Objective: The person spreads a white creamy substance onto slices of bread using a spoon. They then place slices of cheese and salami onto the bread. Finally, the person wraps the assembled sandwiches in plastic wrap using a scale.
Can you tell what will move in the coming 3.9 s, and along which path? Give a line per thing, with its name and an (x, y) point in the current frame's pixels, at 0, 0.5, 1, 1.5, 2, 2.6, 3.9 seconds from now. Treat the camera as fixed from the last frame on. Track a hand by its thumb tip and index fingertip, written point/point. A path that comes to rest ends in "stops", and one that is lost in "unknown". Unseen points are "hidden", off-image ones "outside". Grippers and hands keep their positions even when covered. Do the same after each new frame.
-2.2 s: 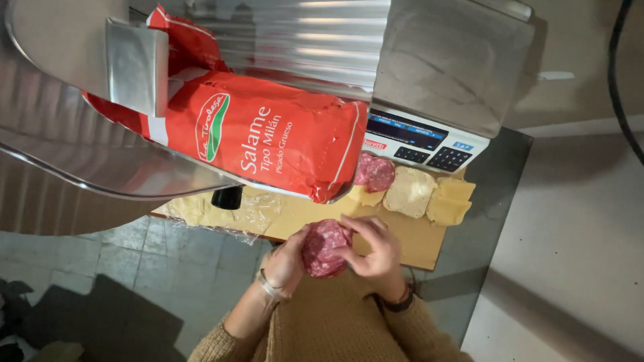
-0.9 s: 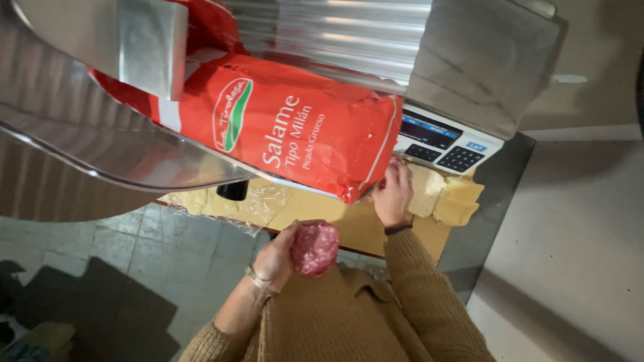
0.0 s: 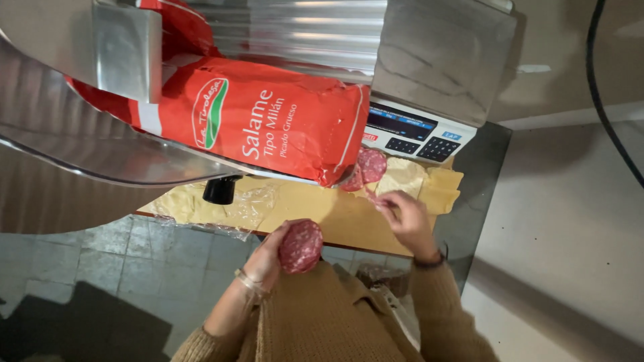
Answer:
stack of salami slices: (300, 246) (310, 247) (333, 267) (348, 271) (429, 272) (464, 266) (463, 259)
salami slice: (370, 195) (365, 179) (372, 181) stops
salami slice: hidden hidden hidden (441, 230) (459, 188) (508, 189) (508, 189)
left hand: (285, 224)/(305, 225) (285, 223)/(309, 223) (309, 232)/(342, 234) (330, 239)/(356, 244) (404, 246)/(424, 243) (447, 238)/(458, 232) (448, 241)/(444, 222)
right hand: (379, 203)/(378, 199) (372, 174)/(379, 170) (352, 258)/(360, 256) (453, 224)/(448, 217) (460, 179)/(463, 174) (474, 256)/(481, 254) (471, 259)/(482, 245)

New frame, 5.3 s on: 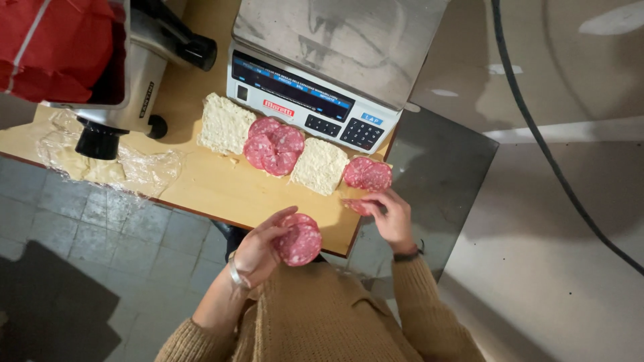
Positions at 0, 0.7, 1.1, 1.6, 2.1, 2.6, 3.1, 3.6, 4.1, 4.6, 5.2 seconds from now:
stack of salami slices: (297, 239) (322, 235) (301, 226) (290, 237) (193, 223) (11, 206) outside outside outside hidden hidden
salami slice: (358, 206) (350, 184) (350, 184) (350, 184) hidden hidden hidden hidden hidden hidden hidden
salami slice: hidden hidden (356, 213) (373, 187) hidden hidden hidden hidden hidden hidden hidden
square bread top with white spread: (226, 126) (226, 126) (226, 126) (226, 126) (226, 126) (226, 126) (226, 126) (226, 126) (226, 126) (226, 126) (241, 137)
left hand: (285, 228)/(296, 209) (310, 223)/(315, 200) (286, 217)/(292, 198) (273, 229)/(287, 219) (190, 222)/(200, 210) (25, 211)/(25, 195) outside outside (35, 179)/(38, 170) (129, 205)/(134, 196) (224, 142)/(224, 122)
right hand: (366, 201)/(367, 195) (329, 241)/(339, 221) (369, 212)/(368, 209) (373, 185)/(383, 175) (219, 217)/(222, 211) (109, 216)/(113, 214) (53, 208)/(63, 203) (88, 203)/(96, 198) (69, 205)/(82, 197) (196, 236)/(205, 229) (233, 170)/(239, 159)

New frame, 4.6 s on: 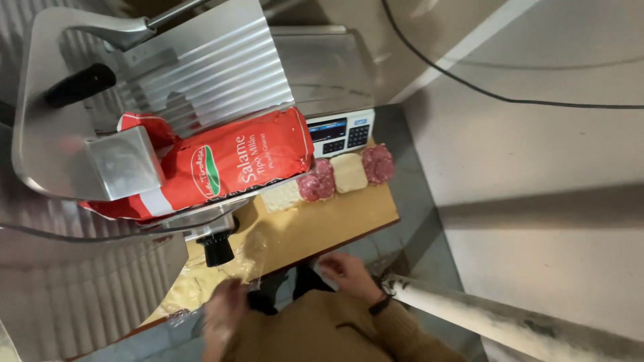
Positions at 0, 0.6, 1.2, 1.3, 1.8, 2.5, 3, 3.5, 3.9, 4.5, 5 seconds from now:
square bread top with white spread: (282, 195) (294, 190) (324, 187) (329, 187) (332, 189) (318, 186) stops
square bread top with white spread: (348, 173) (348, 173) (348, 173) (348, 173) (348, 173) (367, 177) (411, 161) (415, 158) (431, 126) (428, 30) (428, 30)
left hand: (240, 287)/(237, 280) (286, 199)/(277, 185) (325, 188)/(320, 166) (333, 186)/(325, 163) (335, 181)/(331, 165) (355, 171)/(345, 162) (400, 178)/(388, 152) (391, 176)/(382, 160) (346, 130)/(341, 117) (251, 28)/(243, 49) (257, 19)/(255, 27)
right hand: (321, 269)/(321, 262) (311, 212)/(305, 205) (329, 215)/(324, 216) (332, 215)/(325, 217) (339, 217)/(333, 220) (364, 206)/(368, 201) (400, 203)/(391, 199) (399, 198)/(392, 200) (400, 176)/(395, 177) (378, 30)/(369, 48) (386, 24)/(388, 25)

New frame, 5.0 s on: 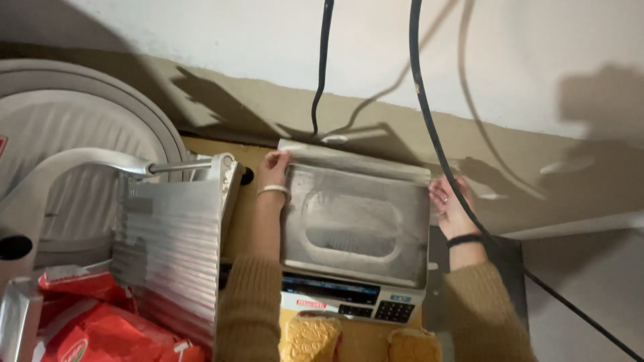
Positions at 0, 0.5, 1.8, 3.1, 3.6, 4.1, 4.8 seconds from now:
square bread top with white spread: (414, 347) (414, 347) outside (342, 224) stops
bread base topped with cheese: (414, 349) (414, 349) outside (342, 228) stops
sheet of clear plastic wrap: (357, 183) (324, 229) (327, 244) (343, 238) (342, 248) (334, 245) (325, 225)
left hand: (288, 151)/(287, 155) (248, 272)/(245, 271) outside/(370, 361) (275, 288)/(257, 272) (262, 279)/(266, 276) (264, 289)/(266, 296) (269, 208)/(284, 209)
right hand: (444, 177)/(446, 178) (412, 288)/(410, 290) outside/(418, 361) (405, 305)/(415, 300) (414, 319)/(407, 323) (405, 330)/(400, 338) (404, 218)/(387, 205)

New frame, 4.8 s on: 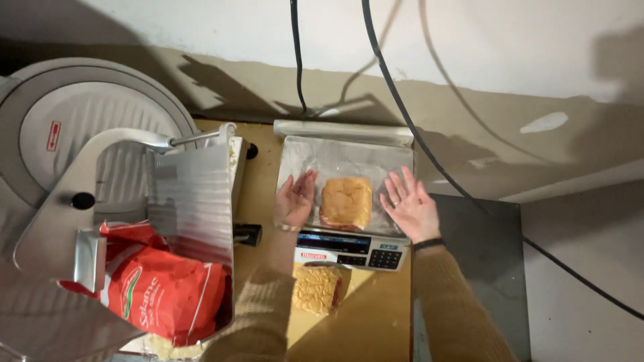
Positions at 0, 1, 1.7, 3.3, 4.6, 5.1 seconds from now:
square bread top with white spread: (346, 202) (352, 206) (371, 184) (360, 244) stops
bread base topped with cheese: (346, 205) (352, 208) (371, 180) (360, 244) stops
sheet of clear plastic wrap: (345, 193) (352, 195) (369, 179) (362, 232) stops
left hand: (293, 177)/(307, 178) (355, 196)/(353, 182) (353, 215)/(350, 176) (313, 245)/(299, 232) (443, 361)/(454, 354) outside
right hand: (419, 181)/(402, 169) (356, 203)/(364, 184) (380, 186)/(381, 173) (418, 247)/(422, 228) unknown

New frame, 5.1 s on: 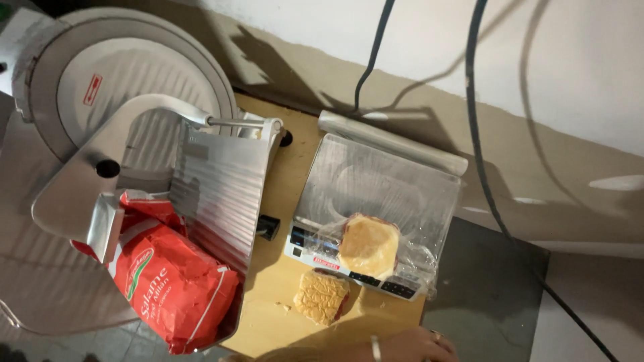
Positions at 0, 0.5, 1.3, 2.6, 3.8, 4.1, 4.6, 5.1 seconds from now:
square bread top with white spread: (368, 246) (368, 246) (368, 246) (361, 211) (252, 343) (258, 324) hidden hidden
bread base topped with cheese: (368, 246) (368, 246) (368, 246) (361, 211) (252, 343) (258, 324) hidden hidden
sheet of clear plastic wrap: (370, 234) (370, 234) (355, 187) (378, 215) (247, 353) (251, 335) hidden hidden
table knife: hidden hidden (344, 149) (427, 297) (457, 339) (446, 334) (456, 199) (460, 184)
left hand: outside (389, 286)/(397, 274) (311, 150)/(316, 132) (350, 218)/(383, 199) (245, 348)/(246, 317) (254, 330)/(241, 307) (316, 176)/(308, 166) (316, 138)/(320, 132)

